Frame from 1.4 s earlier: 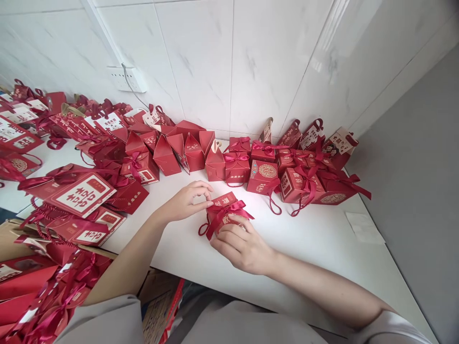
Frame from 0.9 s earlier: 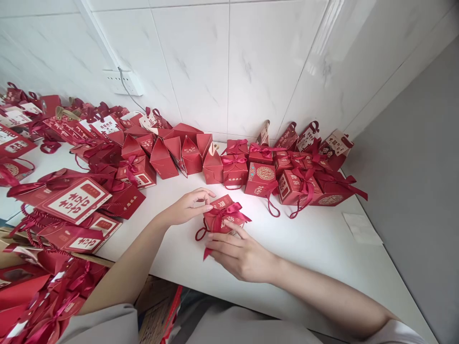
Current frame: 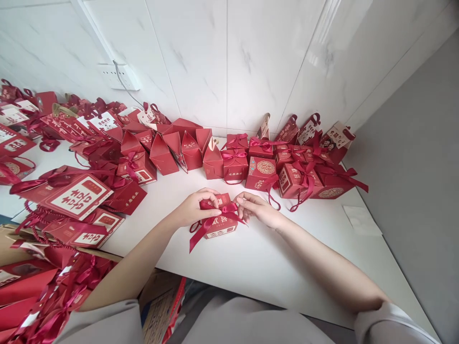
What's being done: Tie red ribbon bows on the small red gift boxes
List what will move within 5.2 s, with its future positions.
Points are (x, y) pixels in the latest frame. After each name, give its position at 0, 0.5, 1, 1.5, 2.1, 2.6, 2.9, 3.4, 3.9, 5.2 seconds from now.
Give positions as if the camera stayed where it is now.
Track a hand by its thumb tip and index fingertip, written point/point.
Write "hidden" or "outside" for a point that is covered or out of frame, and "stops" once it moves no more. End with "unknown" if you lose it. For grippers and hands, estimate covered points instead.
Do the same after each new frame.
red gift box with ribbon bow and double-happiness label: (219, 217) (220, 219) (220, 218) (222, 218) (222, 216) (221, 212) (220, 212) (222, 212) (222, 210) (221, 206)
left hand: (220, 212)/(217, 209) (224, 217)/(221, 215) (205, 217)/(197, 232) (206, 226)/(202, 243) (199, 204)/(191, 221) (205, 211)/(199, 226) (203, 211)/(196, 225) (204, 214)/(202, 226) (209, 195)/(211, 188) (214, 193)/(212, 197)
right hand: (237, 198)/(238, 205) (223, 203)/(232, 209) (231, 212)/(235, 218) (228, 204)/(240, 208) (228, 198)/(238, 207) (230, 195)/(226, 209) (230, 199)/(235, 210) (231, 197)/(236, 208) (234, 191)/(229, 201) (241, 196)/(246, 211)

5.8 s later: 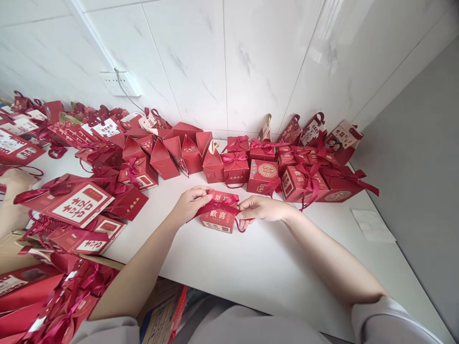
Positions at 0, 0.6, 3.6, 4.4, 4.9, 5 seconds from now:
red gift box with ribbon bow and double-happiness label: (219, 211) (219, 211) (227, 191) (236, 182) stops
triangular red box with cream top: (213, 162) (213, 162) (213, 162) (213, 162) (213, 162) (210, 152)
left hand: (214, 195)/(203, 206) (210, 206)/(199, 214) (210, 193)/(223, 185) (217, 186)/(226, 177) (208, 173)/(197, 166) (205, 159)/(198, 156)
right hand: (236, 219)/(239, 225) (239, 193)/(243, 208) (239, 209)/(248, 178) (248, 195)/(252, 175) stops

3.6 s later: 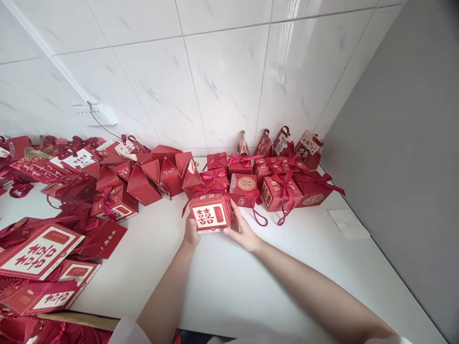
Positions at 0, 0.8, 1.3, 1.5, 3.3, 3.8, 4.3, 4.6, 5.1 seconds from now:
red gift box with ribbon bow and double-happiness label: (211, 212) (218, 202) (218, 204) (217, 205) (212, 212) (212, 210) (211, 214) stops
triangular red box with cream top: (192, 180) (192, 180) (192, 180) (190, 176) (237, 127) (240, 133) stops
plain triangular red box: (184, 162) (184, 162) (184, 162) (184, 162) (184, 162) (184, 162) (184, 162) (190, 175) (196, 160)
left hand: (192, 217)/(208, 205) (199, 209)/(209, 197) (190, 197)/(178, 191) (185, 183)/(179, 180) (240, 149)/(226, 154) (233, 160)/(230, 159) (204, 152)/(191, 150) (196, 181)/(187, 160) (190, 148)/(189, 140)
right hand: (222, 231)/(230, 197) (229, 215)/(233, 193) (232, 216)/(235, 194) (231, 217)/(234, 194) (232, 229)/(234, 196) stops

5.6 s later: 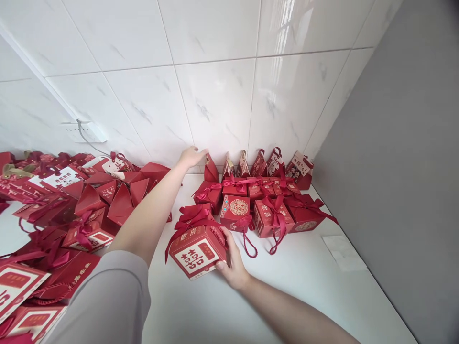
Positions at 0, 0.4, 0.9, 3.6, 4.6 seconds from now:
plain triangular red box: (211, 170) (199, 167) stops
plain triangular red box: (154, 173) (154, 173) (168, 179) (188, 171) (188, 171)
triangular red box with white tag and red loop: (157, 194) (157, 194) (157, 194) hidden (169, 179)
left hand: (208, 151)/(201, 151) (215, 172)/(212, 170) (178, 173)/(175, 173) unknown

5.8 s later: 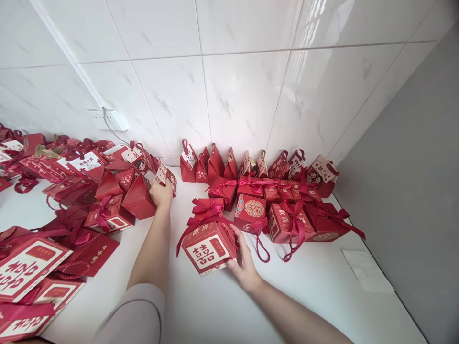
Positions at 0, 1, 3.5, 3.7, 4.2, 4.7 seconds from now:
triangular red box with illustrated tag: (166, 178) (209, 183) stops
triangular red box with gold loop: (138, 198) (169, 177) (191, 182) stops
red patterned pouch box with loop: (146, 159) (146, 159) (160, 160) stops
left hand: (168, 179)/(155, 175) (174, 199)/(158, 187) (152, 163)/(155, 161) (146, 167)/(144, 160) (137, 168)/(132, 166) (142, 172)/(138, 176)

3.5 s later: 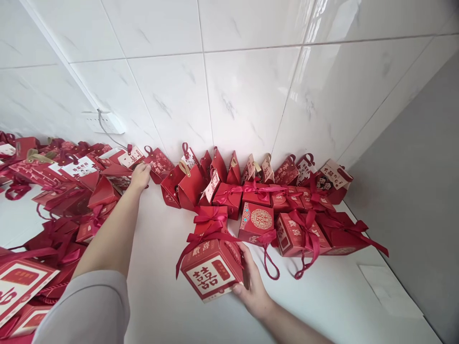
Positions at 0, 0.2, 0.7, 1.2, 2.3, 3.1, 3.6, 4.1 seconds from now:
triangular red box with illustrated tag: (211, 188) (211, 188) (211, 188) (211, 188) (211, 188) (211, 188) (212, 187) (197, 185)
triangular red box with gold loop: (191, 187) (191, 187) (191, 187) (191, 187) (191, 187) (191, 187) (198, 185) (181, 183)
red pouch box with cream printed flap: (131, 159) (135, 157) (134, 167) (133, 168) (127, 184) stops
small square red gift box with bow: (95, 226) (95, 226) (95, 226) (95, 226) (123, 237) (153, 214) (139, 217) (139, 217)
left hand: (151, 168)/(154, 166) (145, 172)/(142, 165) (135, 174)/(129, 172) (140, 178)/(135, 182) (143, 210)/(122, 206) (160, 205)/(155, 190) (205, 196)/(194, 184) (196, 193)/(187, 192)
right hand: (236, 289)/(237, 242) (237, 288)/(237, 242) (235, 289)/(237, 243) (234, 288)/(236, 244) (233, 290)/(236, 244) (232, 288)/(238, 241) (225, 298)/(242, 243) (225, 295)/(240, 241)

